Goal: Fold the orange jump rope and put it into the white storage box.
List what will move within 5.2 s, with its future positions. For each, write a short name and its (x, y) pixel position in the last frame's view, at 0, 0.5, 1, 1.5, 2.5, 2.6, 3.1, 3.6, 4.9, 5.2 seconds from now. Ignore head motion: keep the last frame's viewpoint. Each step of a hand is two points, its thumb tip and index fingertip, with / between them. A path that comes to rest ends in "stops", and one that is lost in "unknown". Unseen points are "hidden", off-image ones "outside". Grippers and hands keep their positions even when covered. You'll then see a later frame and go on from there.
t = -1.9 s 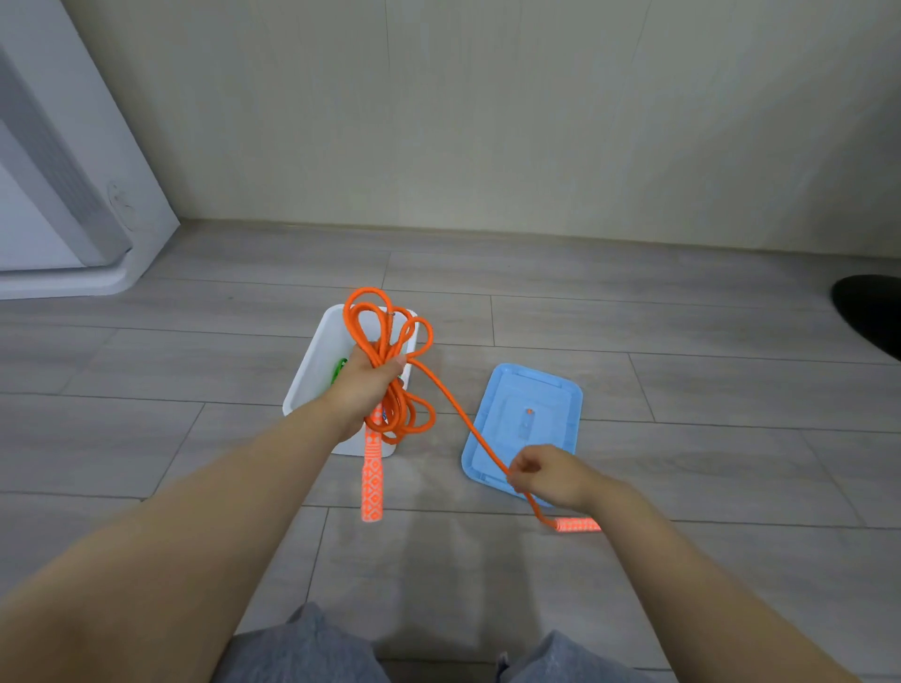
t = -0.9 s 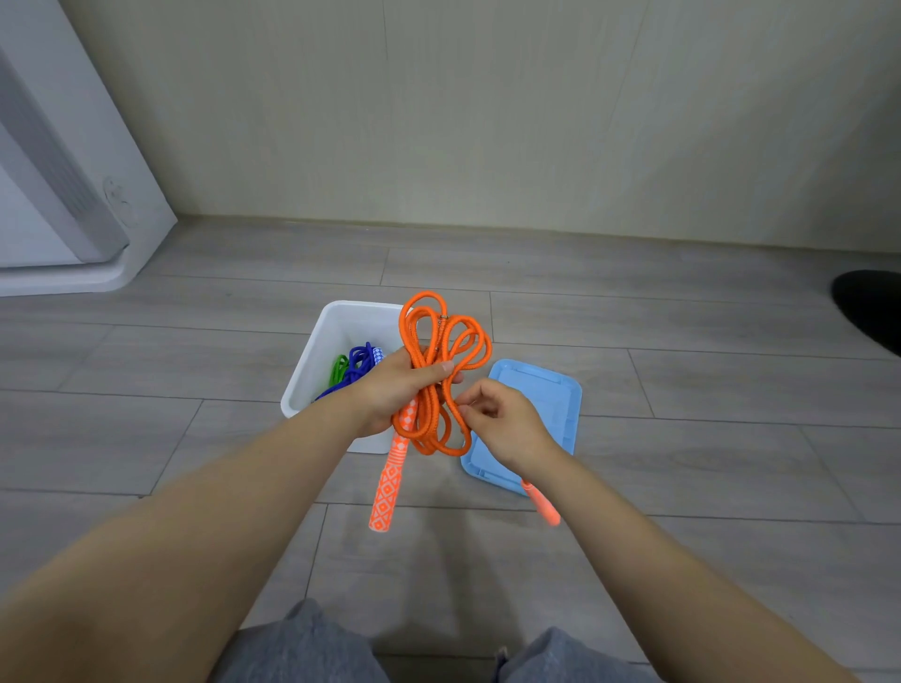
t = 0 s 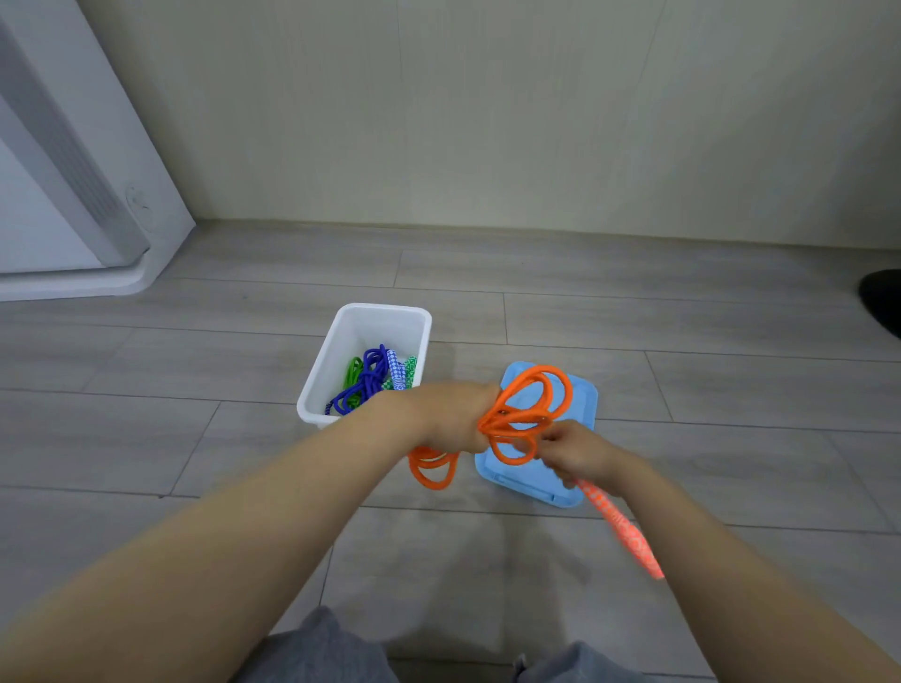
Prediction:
orange jump rope: (493, 423) (479, 454) (443, 433) (504, 471) (449, 411) (456, 409) (470, 407) (477, 417) (501, 409) (496, 416)
left hand: (483, 438)/(486, 423) (459, 459)/(475, 444) (447, 438)/(443, 429) (483, 485)/(503, 456) (452, 438)/(479, 411) (458, 435)/(480, 409) (474, 417)/(485, 401) (461, 441)/(475, 443) (485, 436)/(493, 418) (484, 464)/(489, 445)
right hand: (516, 446)/(534, 461) (539, 407)/(539, 422) (447, 383)/(442, 399) (524, 490)/(519, 482) (452, 416)/(463, 416) (447, 428)/(458, 411) (472, 448)/(483, 458) (478, 453)/(478, 461) (483, 444)/(481, 449) (487, 449)/(490, 455)

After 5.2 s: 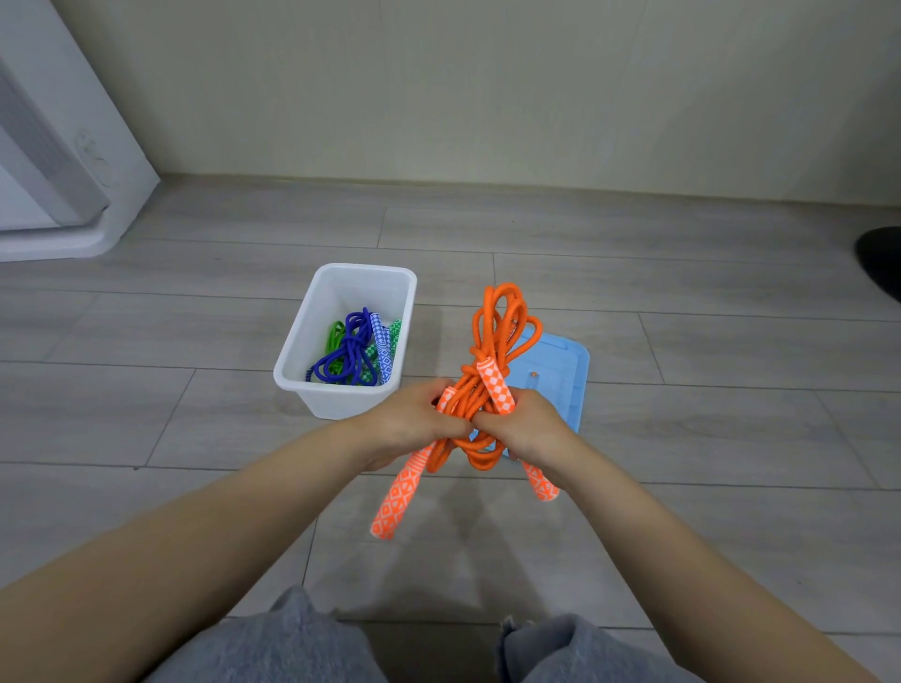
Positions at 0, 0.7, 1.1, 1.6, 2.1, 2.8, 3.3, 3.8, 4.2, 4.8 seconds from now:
orange jump rope: (484, 380) (489, 377) (484, 392) (453, 404) (427, 386) (424, 380) (422, 383) (430, 379) (446, 388) (455, 398)
left hand: (471, 430)/(476, 411) (459, 421)/(476, 397) (471, 437)/(486, 420) (469, 392)/(469, 408) (434, 354)/(418, 381) (430, 349)/(416, 380) (424, 349)/(440, 379) (436, 345)/(429, 386) (461, 357)/(457, 385) (457, 424)/(467, 415)
right hand: (475, 415)/(478, 421) (460, 425)/(464, 418) (490, 428)/(488, 435) (473, 442)/(467, 445) (492, 435)/(444, 442) (470, 411)/(458, 419) (492, 392)/(479, 394) (447, 389)/(424, 418) (434, 453)/(437, 438) (460, 449)/(458, 443)

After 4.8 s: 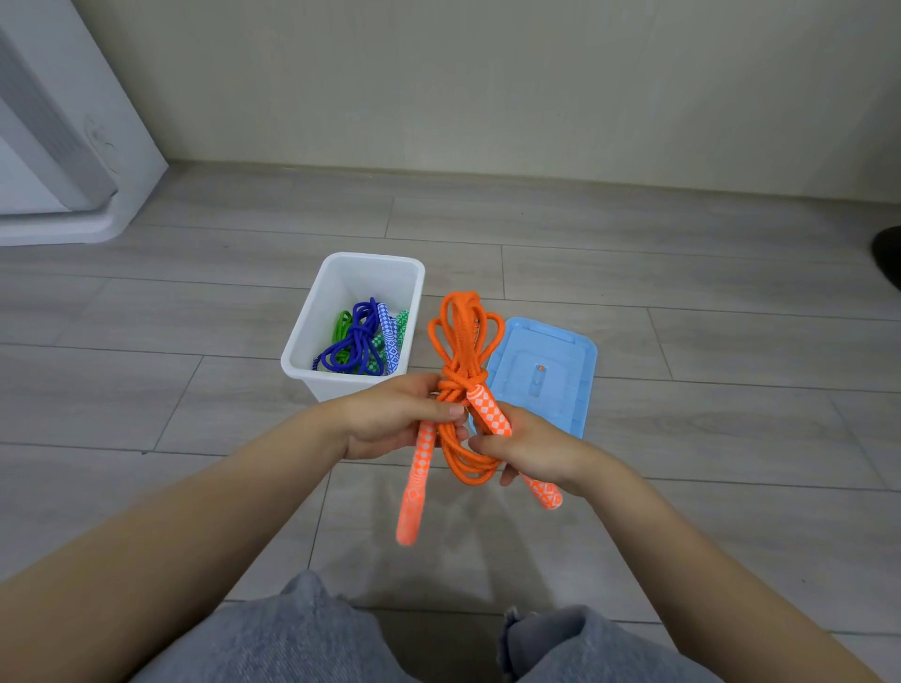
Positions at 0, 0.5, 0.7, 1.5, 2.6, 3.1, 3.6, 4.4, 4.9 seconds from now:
orange jump rope: (463, 389) (432, 373) (449, 388) (439, 360) (462, 372) (441, 370) (422, 417) (381, 374) (398, 355)
left hand: (466, 414)/(475, 405) (449, 374)/(452, 383) (462, 404)/(463, 399) (462, 378)/(457, 365) (425, 326)/(488, 380) (443, 367)/(453, 383) (435, 361)/(443, 385) (348, 349)/(357, 356) (368, 326)/(376, 334)
right hand: (467, 440)/(465, 434) (511, 414)/(522, 435) (525, 403)/(511, 400) (475, 374)/(450, 395) (490, 400)/(507, 403) (488, 391)/(472, 403) (439, 454)/(435, 454) (490, 410)/(513, 448) (514, 397)/(528, 426)

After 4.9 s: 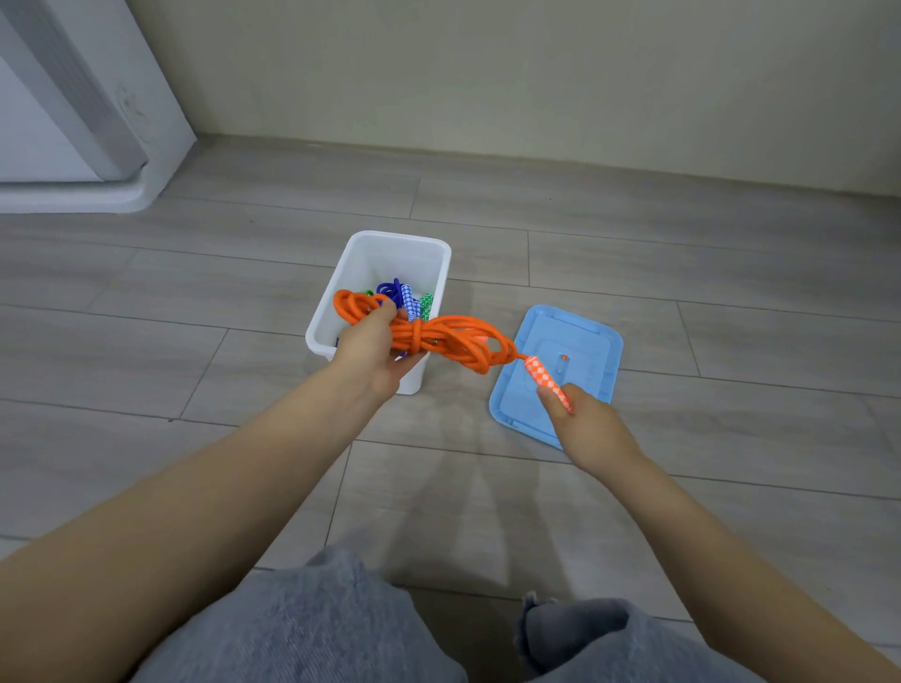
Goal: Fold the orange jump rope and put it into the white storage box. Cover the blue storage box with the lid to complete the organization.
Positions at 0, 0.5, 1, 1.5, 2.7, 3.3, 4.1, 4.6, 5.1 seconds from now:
orange jump rope: (427, 335) (418, 303) (376, 308) (360, 302) (381, 297) (381, 314) stops
blue lid with orange handle: (559, 375) (559, 375) (559, 375) (559, 375) (559, 375) (558, 374) (532, 317) (516, 256) (415, 289)
left hand: (397, 305)/(404, 313) (391, 267)/(395, 277) (390, 271)/(388, 286) (367, 275)/(355, 242) (413, 324)/(414, 306) (505, 370)/(514, 343) (523, 360)/(504, 335) (491, 299)/(498, 249) (364, 287)/(363, 261)
right hand: (542, 384)/(553, 414) (479, 373)/(466, 334) (470, 281)/(450, 272) (419, 298)/(390, 259) (509, 350)/(507, 332) (596, 398)/(622, 387) (576, 308)/(566, 315) (513, 245)/(504, 262) (452, 317)/(465, 314)

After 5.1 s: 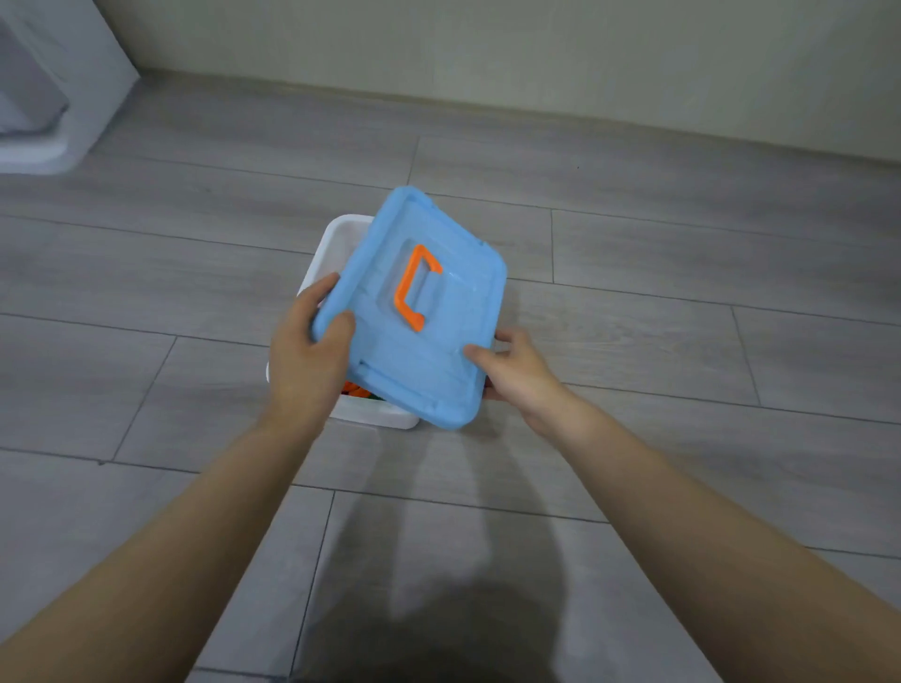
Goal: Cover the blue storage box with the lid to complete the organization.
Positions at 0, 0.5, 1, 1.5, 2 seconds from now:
blue lid with orange handle: (415, 306) (370, 315) (397, 323) (474, 376) (494, 393)
white storage box: (359, 324) (359, 324) (394, 343) (472, 391) (491, 408)
left hand: (343, 317)/(342, 276) (284, 357)/(287, 326) (302, 340)/(320, 312) (375, 336)/(366, 304) (389, 369)/(381, 322)
right hand: (466, 347)/(480, 336) (429, 352)/(453, 317) (463, 317)/(489, 326) (571, 338)/(574, 332) (600, 399)/(614, 366)

